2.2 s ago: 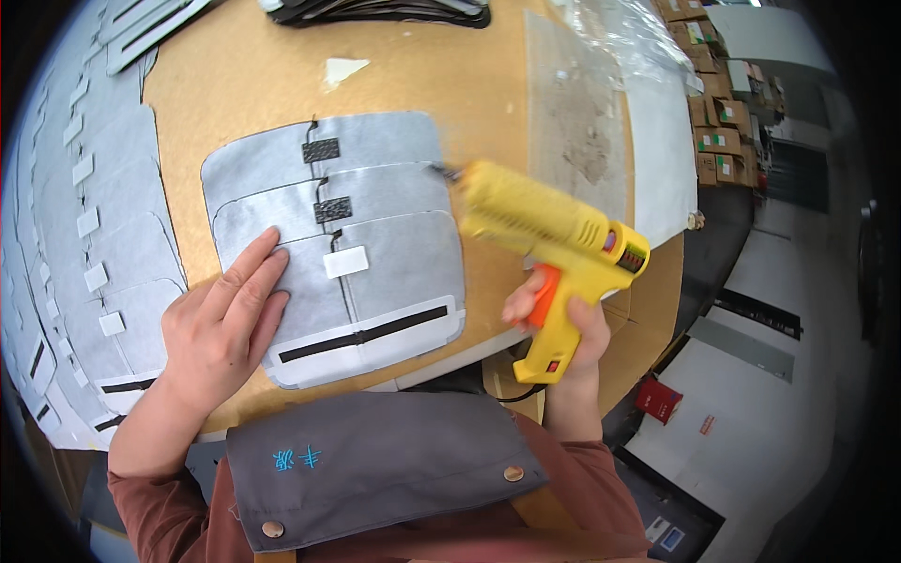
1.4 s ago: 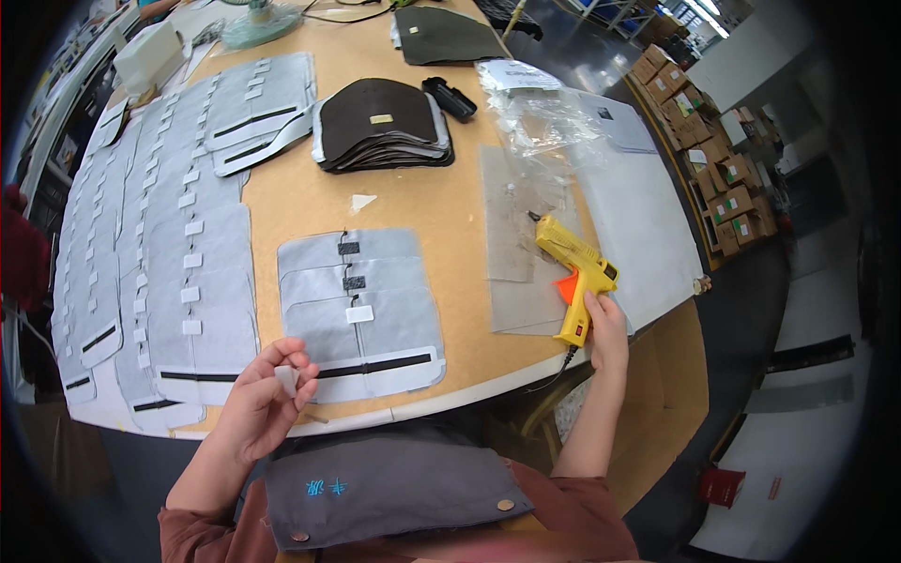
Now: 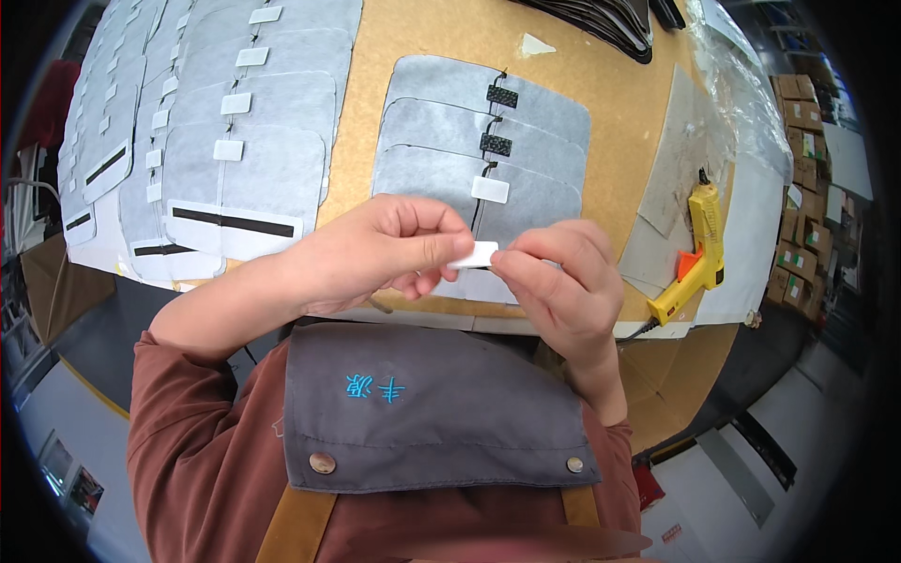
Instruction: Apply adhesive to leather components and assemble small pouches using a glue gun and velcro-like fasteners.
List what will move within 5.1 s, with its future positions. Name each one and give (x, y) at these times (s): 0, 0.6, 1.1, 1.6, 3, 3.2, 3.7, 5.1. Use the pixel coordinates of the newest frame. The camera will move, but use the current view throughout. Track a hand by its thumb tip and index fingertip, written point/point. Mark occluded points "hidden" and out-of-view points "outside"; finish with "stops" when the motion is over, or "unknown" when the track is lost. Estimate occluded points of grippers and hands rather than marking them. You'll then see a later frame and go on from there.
small white fastener tab: (476, 255) (485, 234) (485, 225) (488, 139) (498, 144) stops
small white fastener tab: hidden hidden (467, 228) (416, 143) hidden hidden hidden hidden
left hand: (462, 234)/(473, 254) (477, 254)/(457, 240) (458, 243)/(450, 237) (426, 154)/(422, 145) (436, 167)/(491, 145) (435, 166)/(488, 144) (425, 157)/(480, 133) (438, 323)/(434, 311)
right hand: (498, 270)/(505, 257) (493, 253)/(498, 234) (492, 243)/(501, 227) (498, 145)/(510, 159) (497, 195)/(506, 150) (492, 198)/(504, 151) (661, 238)/(683, 245) unknown

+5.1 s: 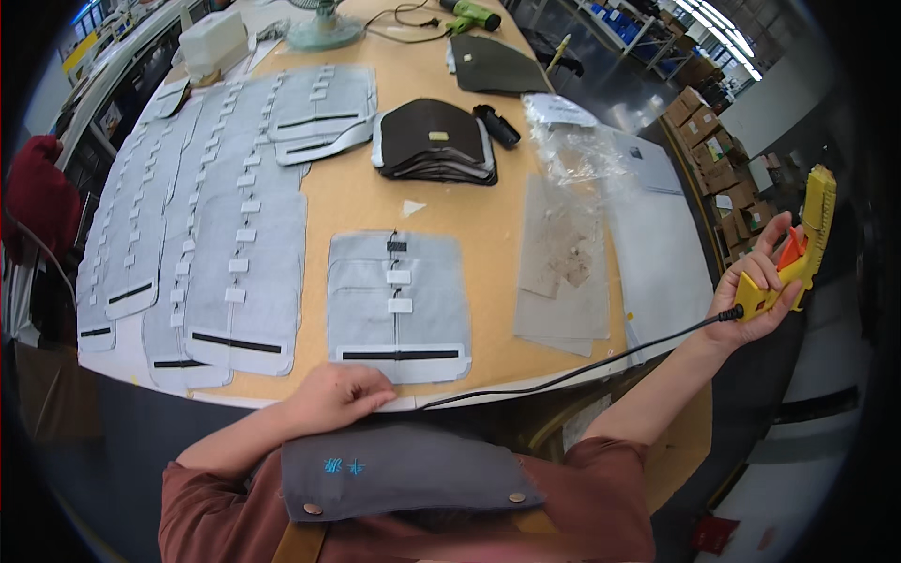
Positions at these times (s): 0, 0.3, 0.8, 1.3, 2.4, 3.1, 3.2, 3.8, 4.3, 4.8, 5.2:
yellow glue gun: (808, 242) (736, 222) (492, 273) (487, 276) (495, 275) (502, 276) (502, 277) (503, 280) (489, 279) (503, 279) (500, 283)
left hand: (389, 402)/(386, 397) (347, 323)/(352, 310) (356, 289)/(365, 252) (352, 289)/(354, 239) stops
right hand: (793, 279)/(788, 223) (716, 291)/(709, 230) (489, 317)/(484, 278) (487, 314)/(481, 276) (489, 316)/(485, 284) (496, 305)/(493, 297) (497, 306)/(492, 299) (496, 309)/(490, 304) (487, 321)/(482, 287) (495, 308)/(490, 301) (492, 310)/(488, 305)

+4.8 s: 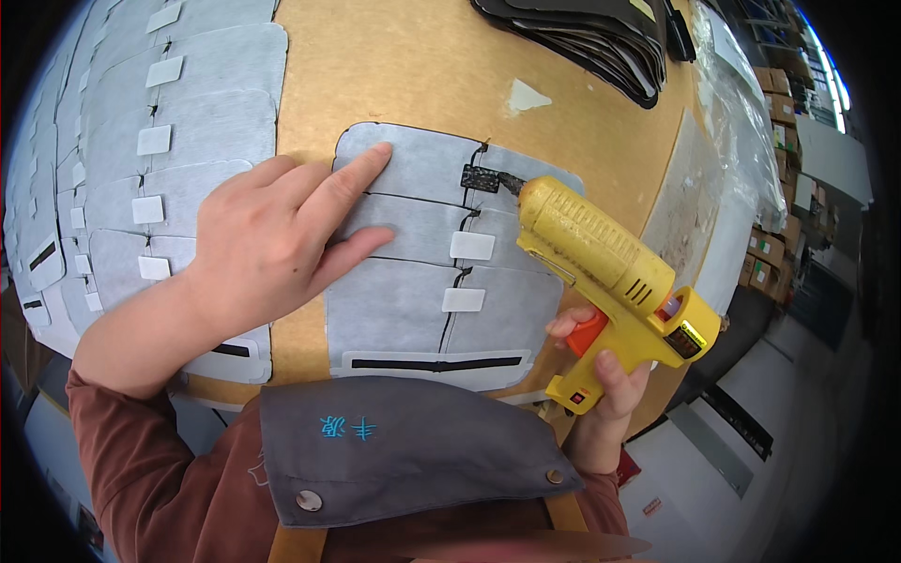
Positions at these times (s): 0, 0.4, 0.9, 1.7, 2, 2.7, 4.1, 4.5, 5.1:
yellow glue gun: (614, 277) (610, 284) (592, 278) (611, 289) (599, 273) (601, 271) (599, 274) (618, 280) (617, 284)
right hand: (604, 354)/(585, 301) (602, 360)/(581, 308) (586, 361)/(579, 291) (601, 362)/(583, 311) (584, 360)/(583, 286) (590, 352)/(581, 294) (592, 354)/(587, 284) (604, 354)/(592, 299) (602, 358)/(594, 298)

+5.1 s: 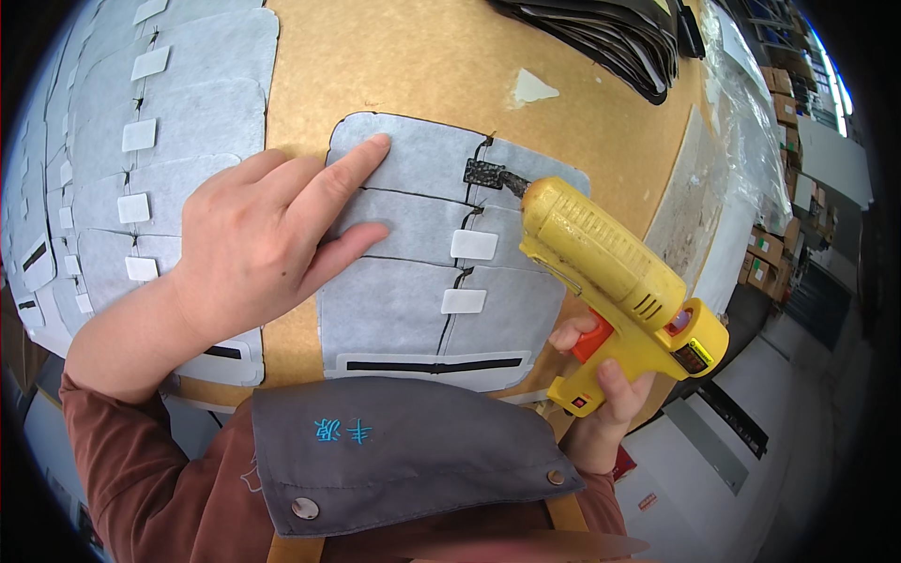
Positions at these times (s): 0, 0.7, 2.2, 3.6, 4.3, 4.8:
yellow glue gun: (622, 286) (607, 288) (615, 291) (685, 302) (678, 314) (678, 314)
small white fastener tab: hidden hidden hidden (345, 349) (480, 415) (497, 287)
left hand: (354, 231)/(389, 137) (355, 230)/(392, 138) (355, 230)/(391, 138) (333, 380)/(417, 229) (458, 398)/(514, 327) (432, 294)/(494, 212)
right hand: (606, 363)/(598, 299) (590, 372)/(599, 289) (602, 368)/(595, 300) (686, 325)/(671, 303) (504, 390)/(533, 364) (502, 295)/(508, 296)

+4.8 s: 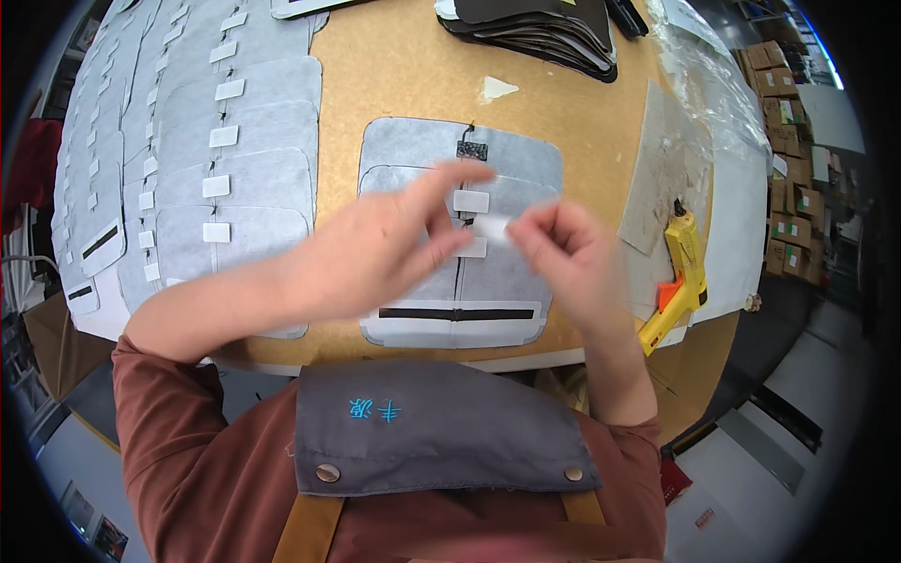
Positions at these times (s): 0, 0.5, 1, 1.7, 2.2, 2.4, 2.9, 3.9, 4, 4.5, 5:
small white fastener tab: (493, 227) (474, 152) stops
left hand: (445, 237)/(481, 170) (429, 166)/(457, 142) (434, 175)/(471, 155) (430, 173)/(465, 148) (225, 187)/(241, 161) (228, 192)/(239, 171) (228, 196)/(229, 184) (231, 104)/(247, 76) (233, 102)/(249, 76) (289, 118)/(306, 95) (426, 182)/(476, 156)
right hand: (501, 239)/(509, 245) (486, 149)/(500, 157) (500, 157)/(513, 156) (490, 199)/(490, 155) (495, 190)/(498, 148) (496, 191)/(499, 149) (499, 194)/(502, 151) (501, 200)/(503, 155) (501, 201)/(504, 156) (497, 200)/(521, 150) (487, 209)/(490, 165)

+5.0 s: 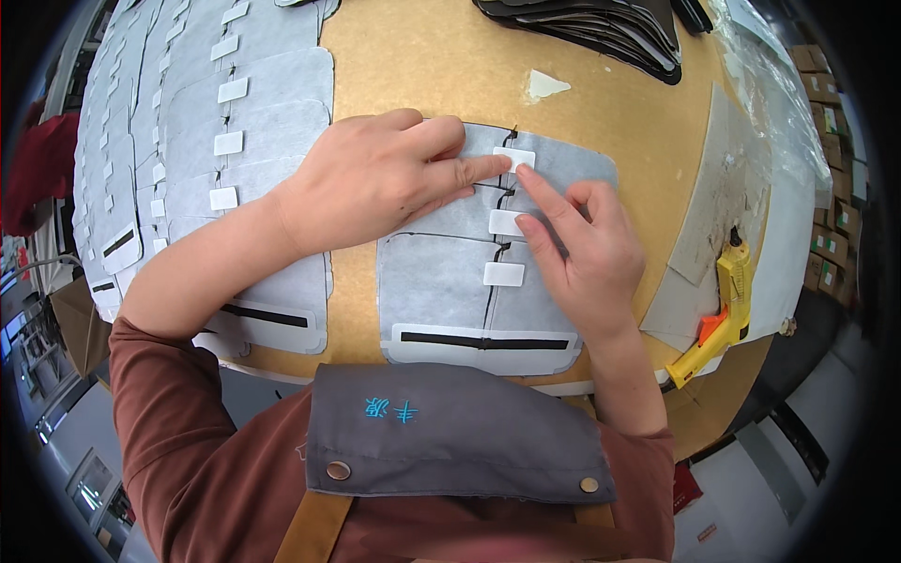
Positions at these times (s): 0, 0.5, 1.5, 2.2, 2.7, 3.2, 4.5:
left hand: (454, 192)/(511, 164) (445, 200)/(501, 169) (234, 247)/(242, 216) (239, 244)/(245, 232) (173, 246)/(173, 223) (176, 247)/(174, 236) (183, 277)/(182, 264)
right hand: (522, 223)/(526, 174) (541, 219)/(540, 177) (555, 232)/(533, 216) (553, 228)/(534, 213) (559, 228)/(540, 213) (559, 229)/(542, 213) (562, 226)/(546, 209)

